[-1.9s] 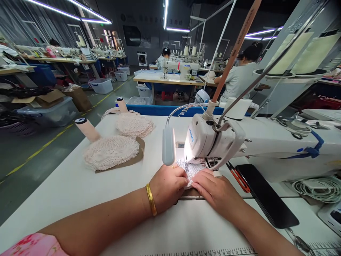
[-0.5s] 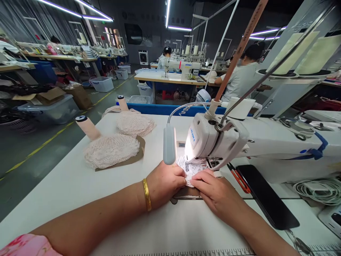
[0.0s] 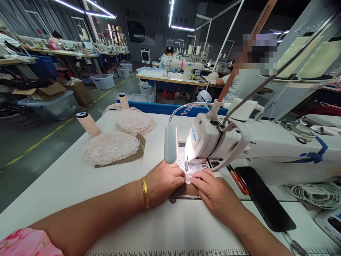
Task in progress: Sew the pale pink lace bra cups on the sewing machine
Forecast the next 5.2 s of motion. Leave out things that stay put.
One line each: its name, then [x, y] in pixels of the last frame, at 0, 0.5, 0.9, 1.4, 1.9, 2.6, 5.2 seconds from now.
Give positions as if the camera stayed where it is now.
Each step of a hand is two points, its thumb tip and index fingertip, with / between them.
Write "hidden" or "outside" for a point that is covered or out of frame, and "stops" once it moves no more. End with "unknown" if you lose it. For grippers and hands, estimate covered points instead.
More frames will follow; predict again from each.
pale pink lace bra cup: [190, 169] [185, 163] [184, 163] [187, 191] [191, 189] [190, 178] [168, 191]
left hand: [181, 180]/[183, 185] [181, 171]/[181, 175] [181, 172]/[181, 166] [180, 176]/[180, 181] [186, 185]/[185, 186] [184, 188]/[187, 195] unknown
right hand: [202, 184]/[191, 185] [200, 180]/[189, 172] [200, 179]/[189, 171] [198, 186]/[189, 189] [204, 184]/[194, 185] [203, 188]/[189, 188] [188, 194]/[181, 200]

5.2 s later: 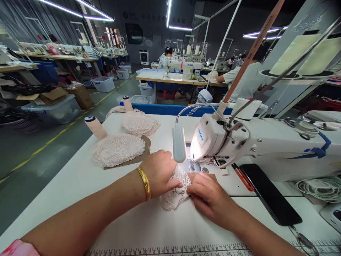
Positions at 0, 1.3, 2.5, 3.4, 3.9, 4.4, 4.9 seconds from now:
pale pink lace bra cup: [176, 189] [188, 192] [189, 192] [191, 193] [190, 197] [190, 193] [191, 189]
right hand: [196, 191]/[190, 197] [199, 178]/[198, 178] [198, 179]/[199, 182] [201, 178]/[201, 183] [199, 179]/[200, 186] [197, 173]/[200, 179] [201, 177]/[195, 180]

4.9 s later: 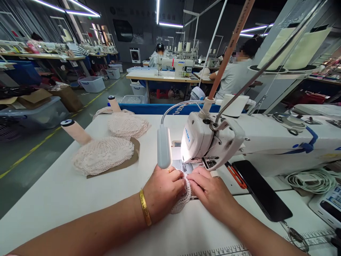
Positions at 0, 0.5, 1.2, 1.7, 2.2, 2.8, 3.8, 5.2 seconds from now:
pale pink lace bra cup: [182, 194] [181, 188] [181, 183] [183, 171] [182, 170] [182, 178] [181, 171] [191, 177]
left hand: [183, 183]/[183, 186] [182, 179]/[183, 180] [181, 178]/[180, 179] [178, 178]/[178, 185] [175, 173]/[179, 177] [178, 182]/[183, 185] [181, 185]/[184, 187] [178, 176]/[180, 181]
right hand: [192, 179]/[187, 183] [196, 176]/[187, 175] [195, 176]/[186, 169] [190, 182]/[185, 181] [192, 172]/[188, 174] [193, 181]/[188, 185] [197, 183]/[187, 182] [203, 182]/[194, 185]

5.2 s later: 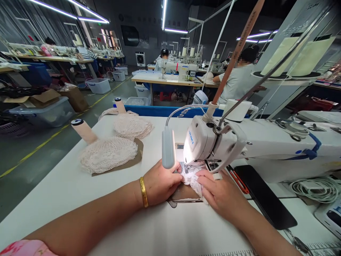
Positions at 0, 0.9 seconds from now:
left hand: [180, 177]/[182, 183] [183, 186]/[185, 189]
right hand: [205, 184]/[196, 187] [201, 186]/[188, 185]

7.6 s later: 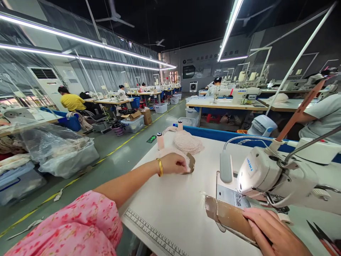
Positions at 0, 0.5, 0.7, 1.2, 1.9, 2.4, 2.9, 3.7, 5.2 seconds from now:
pale pink lace bra cup: hidden [230, 232] [236, 234] [247, 245] [247, 242] [247, 238] [250, 246] [241, 233] [244, 219]
right hand: [254, 223]/[243, 215] [241, 222]/[232, 205] [241, 219]/[235, 203] [251, 223]/[258, 232] [249, 220]/[250, 225] [260, 226]/[251, 224] [253, 226]/[259, 237] [254, 216]/[244, 208] [247, 240]/[246, 224]

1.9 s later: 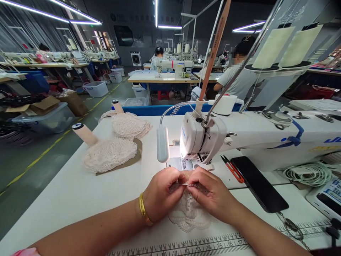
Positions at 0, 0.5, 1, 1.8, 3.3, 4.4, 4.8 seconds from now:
pale pink lace bra cup: [189, 207] [188, 205] [191, 211] [186, 198] [188, 184] [188, 175] [187, 174]
left hand: [181, 185]/[184, 187] [178, 188]/[184, 191] [194, 196]/[183, 201] [183, 179]/[184, 184] [180, 200]/[177, 192] [188, 181]/[183, 186] [186, 188]/[188, 193]
right hand: [189, 186]/[190, 190] [196, 188]/[190, 192] [191, 191]/[196, 198] [194, 178]/[187, 174] [191, 200]/[189, 187] [195, 175]/[194, 181] [192, 188]/[191, 193]

